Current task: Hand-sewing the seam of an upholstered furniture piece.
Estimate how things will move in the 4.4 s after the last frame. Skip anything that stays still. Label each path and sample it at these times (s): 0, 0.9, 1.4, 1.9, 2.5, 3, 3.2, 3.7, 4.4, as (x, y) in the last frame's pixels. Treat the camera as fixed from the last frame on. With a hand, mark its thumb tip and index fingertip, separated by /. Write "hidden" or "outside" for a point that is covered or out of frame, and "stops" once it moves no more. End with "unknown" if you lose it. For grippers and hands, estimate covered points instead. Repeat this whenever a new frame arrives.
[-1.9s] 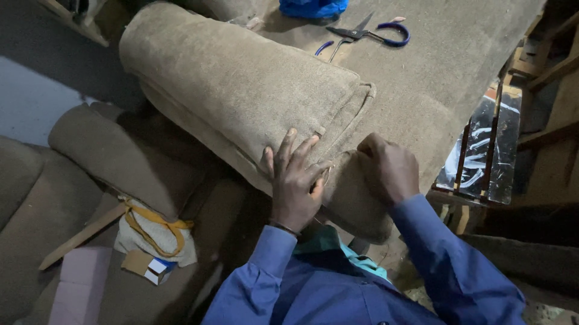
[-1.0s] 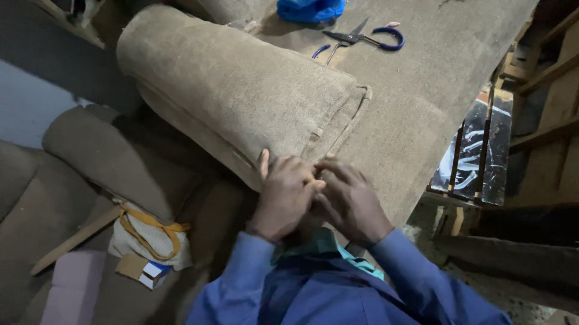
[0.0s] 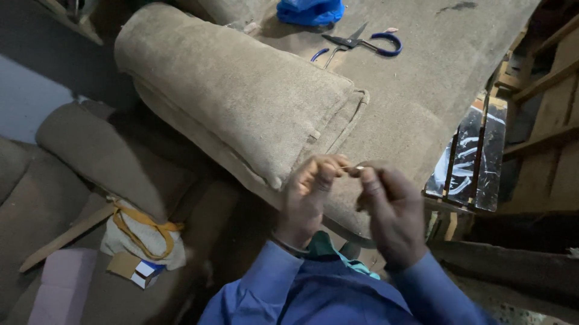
curved sewing needle with thread: (353, 168) (446, 150) (373, 163) (360, 156) (359, 152) (352, 153) (351, 153) (349, 154) (340, 158)
left hand: (330, 169)/(341, 175) (334, 182)/(310, 199) (324, 197)/(317, 209) (370, 234)/(362, 219) (319, 170)/(311, 158) (317, 165)/(314, 159) stops
right hand: (365, 174)/(353, 175) (465, 150)/(458, 152) (366, 160)/(365, 160) (353, 154)/(352, 153) (356, 152)/(357, 152) (348, 157)/(351, 157) (349, 156)/(351, 156) (349, 156)/(353, 157) (344, 160)/(344, 159)

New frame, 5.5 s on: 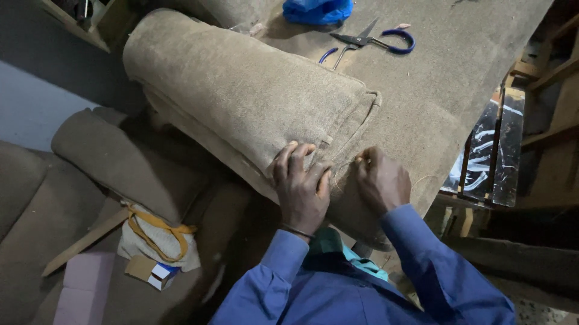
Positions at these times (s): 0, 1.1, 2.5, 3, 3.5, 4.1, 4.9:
left hand: (331, 171)/(329, 165) (329, 171)/(328, 165) (329, 172)/(328, 167) (330, 173)/(327, 167) (331, 178)/(336, 174) (333, 173)/(334, 171) (337, 185)/(336, 179)
right hand: (358, 163)/(361, 164) (356, 161)/(358, 161) (357, 160)/(355, 155) (354, 160)/(358, 154) (360, 158)/(360, 154) (354, 161)/(352, 154) (357, 163)/(353, 157)

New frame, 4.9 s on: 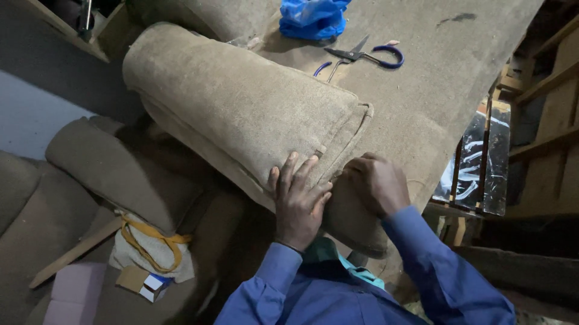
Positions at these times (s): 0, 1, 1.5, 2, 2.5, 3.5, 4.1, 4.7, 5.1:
curved sewing needle with thread: (342, 172) (319, 202) (408, 167) (509, 136) (369, 171) (358, 165) (353, 168) (348, 169) (347, 170)
left hand: (332, 192)/(330, 186) (311, 183)/(323, 191) (383, 217)/(367, 221) (336, 194)/(312, 213) (332, 223)/(325, 234) (321, 184)/(316, 180) (323, 181)/(322, 176) (330, 192)/(325, 179) (332, 193)/(325, 180)
right hand: (351, 171)/(347, 166) (330, 215)/(322, 214) (416, 166)/(411, 172) (522, 136)/(519, 135) (360, 173)/(359, 169) (356, 166)/(357, 164) (353, 170)/(355, 166) (352, 173)/(359, 170) (353, 171)/(360, 168)

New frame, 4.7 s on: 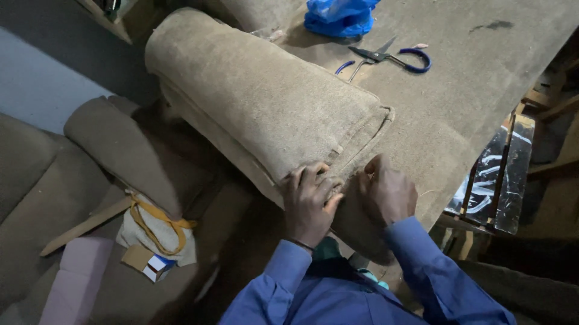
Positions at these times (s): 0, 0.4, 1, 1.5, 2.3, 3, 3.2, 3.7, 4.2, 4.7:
curved sewing needle with thread: (360, 173) (359, 174) (352, 177) (353, 179) (334, 236) (352, 187) (419, 167) (454, 163) (378, 174) (370, 180)
left hand: (341, 196)/(337, 182) (342, 197)/(337, 183) (340, 198)/(337, 183) (335, 199)/(340, 186) (342, 197)/(331, 197) (344, 188)/(360, 194) (380, 223)/(377, 222) (345, 203)/(321, 219) (377, 269)/(360, 261) (340, 194)/(329, 180)
right hand: (364, 178)/(371, 175) (366, 176)/(372, 174) (364, 182)/(369, 178) (361, 181)/(374, 178) (353, 189)/(361, 163) (365, 188)/(357, 191) (427, 166)/(416, 168) (471, 165)/(466, 166) (369, 176)/(373, 174) (366, 182)/(375, 180)

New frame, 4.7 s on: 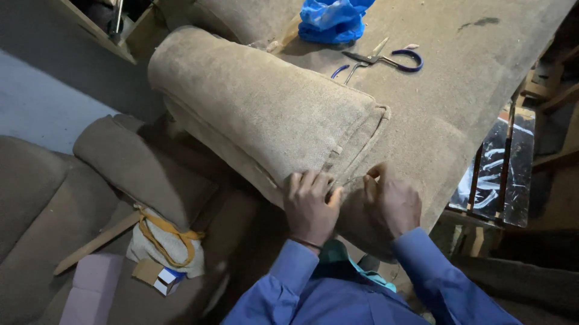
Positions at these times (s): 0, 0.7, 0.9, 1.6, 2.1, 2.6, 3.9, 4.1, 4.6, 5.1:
curved sewing needle with thread: (371, 179) (357, 178) (357, 178) (353, 182) (357, 178) (353, 179) (364, 181) (364, 179) (369, 181) (359, 184)
left hand: (342, 194)/(330, 181) (335, 187)/(332, 178) (336, 187)/(331, 179) (335, 188)/(331, 180) (336, 188)/(330, 180) (336, 188)/(330, 180) (338, 213)/(329, 197) (331, 210)/(327, 204) (361, 226)/(353, 236) (382, 256)/(373, 254)
right hand: (367, 180)/(376, 179) (367, 185)/(377, 184) (359, 179)/(372, 180) (361, 183)/(367, 181) (363, 181)/(366, 179) (362, 180)/(364, 178) (369, 185)/(371, 180) (365, 181)/(365, 176) (369, 187)/(370, 177) (362, 190)/(360, 182)

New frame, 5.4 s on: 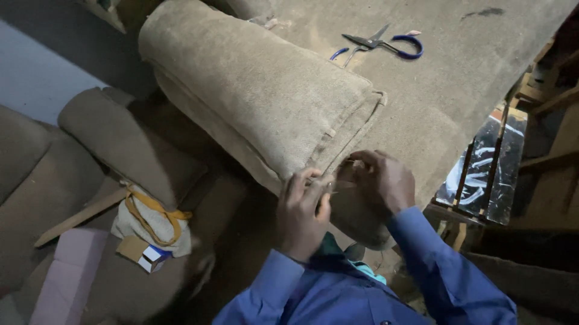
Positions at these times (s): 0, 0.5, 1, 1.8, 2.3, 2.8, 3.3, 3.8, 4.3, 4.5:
curved sewing needle with thread: (353, 163) (347, 164) (347, 162) (344, 165) (320, 194) (344, 164) (516, 118) (389, 161) (361, 163) (355, 162)
left hand: (326, 195)/(329, 179) (333, 206)/(334, 203) (332, 188)/(338, 177) (333, 187)/(335, 180) (314, 199)/(315, 208) (336, 179)/(350, 164) (348, 201)/(323, 217) (327, 202)/(318, 213) (331, 213)/(321, 224) (337, 220)/(325, 228)
right hand: (361, 170)/(353, 158) (358, 166)/(354, 161) (356, 163)/(352, 158) (351, 163)/(351, 157) (323, 197)/(313, 184) (360, 166)/(351, 176) (524, 130)/(513, 140) (384, 160)/(382, 155) (356, 166)/(356, 162) (354, 167)/(356, 162)

